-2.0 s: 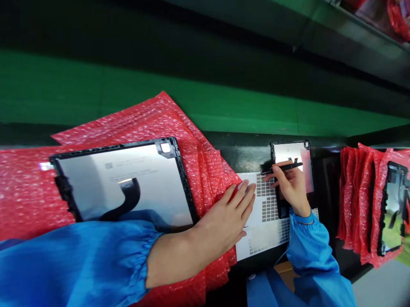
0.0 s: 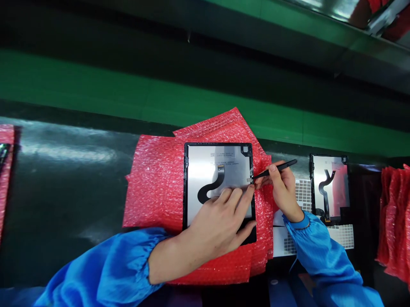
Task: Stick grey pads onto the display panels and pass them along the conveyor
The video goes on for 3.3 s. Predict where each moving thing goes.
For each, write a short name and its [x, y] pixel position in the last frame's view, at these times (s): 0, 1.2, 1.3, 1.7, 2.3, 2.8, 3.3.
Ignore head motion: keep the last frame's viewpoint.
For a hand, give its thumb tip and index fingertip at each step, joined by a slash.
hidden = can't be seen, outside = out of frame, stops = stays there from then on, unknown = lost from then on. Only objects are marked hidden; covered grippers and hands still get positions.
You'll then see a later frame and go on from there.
black tweezers: [275, 169] [314, 236] [311, 239] [307, 239] [312, 236] [246, 182] [211, 163]
left hand: [251, 216]/[250, 186] [256, 209]/[246, 175] [257, 210]/[246, 174] [258, 212]/[246, 175] [251, 223]/[248, 188] [226, 227]/[229, 192] [219, 229]/[239, 196]
right hand: [270, 165]/[269, 170] [305, 234]/[300, 234] [302, 237]/[297, 237] [298, 239]/[294, 241] [308, 232]/[304, 237] [230, 177]/[240, 183] [192, 158]/[208, 165]

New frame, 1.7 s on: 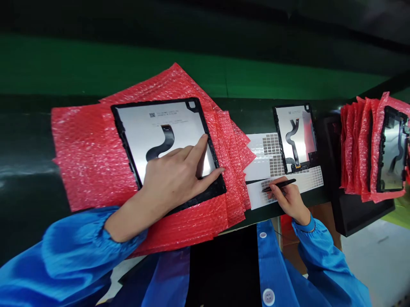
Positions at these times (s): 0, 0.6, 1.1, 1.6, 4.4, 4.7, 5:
black tweezers: [280, 184] [281, 179] [173, 118] [136, 112] [313, 131] [320, 129] [360, 149]
display panel with flex cable: [168, 155] [168, 155] [168, 155] [168, 155] [231, 52] [218, 43] [218, 43]
display panel with flex cable: [295, 138] [295, 138] [295, 138] [295, 138] [295, 138] [302, 138] [294, 94]
red bubble wrap bag: [128, 156] [128, 156] [128, 156] [128, 156] [216, 58] [208, 62] [208, 62]
left hand: [222, 166]/[205, 135] [213, 175]/[207, 146] [190, 186]/[188, 155] [180, 187]/[197, 154] [275, 85]/[267, 83] [297, 106]/[288, 105] [274, 31]/[268, 27]
right hand: [271, 186]/[269, 190] [276, 176]/[276, 183] [147, 112]/[177, 128] [106, 108]/[143, 122] [315, 120]/[299, 129] [324, 117]/[310, 125] [369, 139]/[348, 143]

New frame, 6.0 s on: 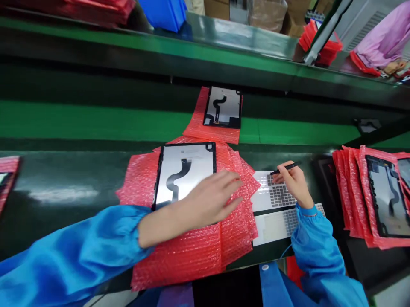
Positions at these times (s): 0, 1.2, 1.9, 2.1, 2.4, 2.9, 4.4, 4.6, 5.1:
black tweezers: [284, 169] [283, 162] [285, 167] [283, 167] [283, 163] [230, 153] [243, 150] [271, 172] [284, 221]
left hand: [240, 197]/[244, 187] [260, 213]/[256, 191] [206, 189]/[205, 176] [208, 188]/[205, 181] [207, 189]/[209, 180] [203, 193]/[214, 176] [207, 190]/[213, 172] [209, 189]/[213, 171] [211, 185]/[210, 170]
right hand: [278, 166]/[279, 169] [279, 157]/[279, 163] [277, 163]/[281, 169] [277, 163]/[280, 169] [281, 158]/[281, 165] [222, 149]/[228, 158] [239, 145]/[240, 153] [266, 170]/[266, 176] [275, 220]/[276, 226]

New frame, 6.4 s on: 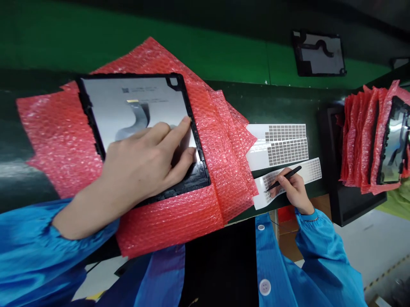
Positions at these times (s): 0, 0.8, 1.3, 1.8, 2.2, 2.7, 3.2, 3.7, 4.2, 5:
black tweezers: [284, 177] [119, 81] [97, 77] [91, 78] [87, 74] [98, 77] [100, 66] [188, 113] [196, 122] [182, 144]
display panel with flex cable: [144, 138] [144, 138] [144, 138] [144, 138] [144, 138] [144, 138] [144, 138] [144, 138] [86, 75] outside
red bubble wrap bag: [102, 141] [102, 141] [102, 141] [102, 141] [102, 141] [102, 141] [102, 141] [104, 145] [61, 74] outside
left hand: [191, 147]/[184, 119] [168, 173]/[182, 144] [49, 170]/[95, 125] outside [20, 207]/[33, 211] [157, 188]/[155, 197] [166, 166]/[164, 148] outside/[31, 98] unknown
right hand: [278, 176]/[278, 182] [74, 64]/[131, 95] [57, 64]/[109, 90] [55, 68]/[102, 93] [42, 62]/[105, 92] [59, 69]/[110, 94] [48, 49]/[112, 84] [169, 104]/[184, 115] [179, 117]/[184, 122] [162, 144]/[164, 147]

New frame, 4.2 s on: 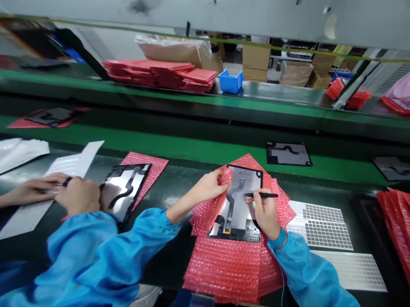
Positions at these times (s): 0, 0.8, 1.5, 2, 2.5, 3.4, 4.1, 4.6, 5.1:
black tweezers: [261, 195] [251, 206] [251, 220] [269, 226] [327, 214] [320, 205] [297, 190] [277, 194] [277, 194]
display panel with flex cable: [231, 174] [223, 138] [210, 142] stops
display panel with flex cable: [289, 153] [289, 153] [271, 150] [261, 141] [241, 221] [240, 212] stops
red bubble wrap bag: [221, 172] [223, 138] [201, 141] stops
right hand: [255, 192]/[253, 194] [245, 205]/[242, 206] [243, 217]/[241, 214] [261, 225]/[258, 219] [320, 211]/[315, 209] [313, 203]/[311, 207] [293, 187]/[290, 193] [272, 192]/[270, 198] [271, 192]/[269, 198]

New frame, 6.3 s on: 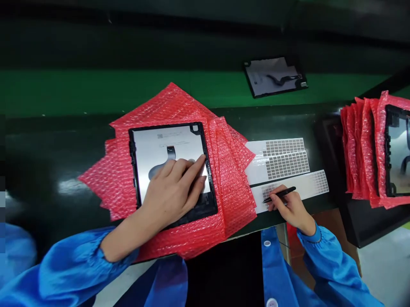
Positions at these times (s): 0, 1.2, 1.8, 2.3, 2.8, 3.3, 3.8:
black tweezers: [280, 194] [198, 133] [145, 133] [149, 134] [154, 132] [196, 144] [221, 140]
display panel with flex cable: [173, 173] [173, 173] [173, 173] [173, 173] [173, 173] [170, 180] [146, 116]
red bubble wrap bag: [170, 186] [170, 186] [170, 186] [170, 186] [170, 186] [169, 193] [142, 127]
left hand: [202, 177]/[203, 157] outside/[12, 115] outside [177, 184]/[181, 165] [137, 176]/[144, 175] [121, 155]/[126, 162] [78, 61]/[96, 70]
right hand: [270, 195]/[269, 204] [182, 134]/[199, 145] [122, 135]/[148, 146] [127, 139]/[150, 148] [126, 131]/[157, 141] [180, 141]/[188, 148] [206, 137]/[204, 141]

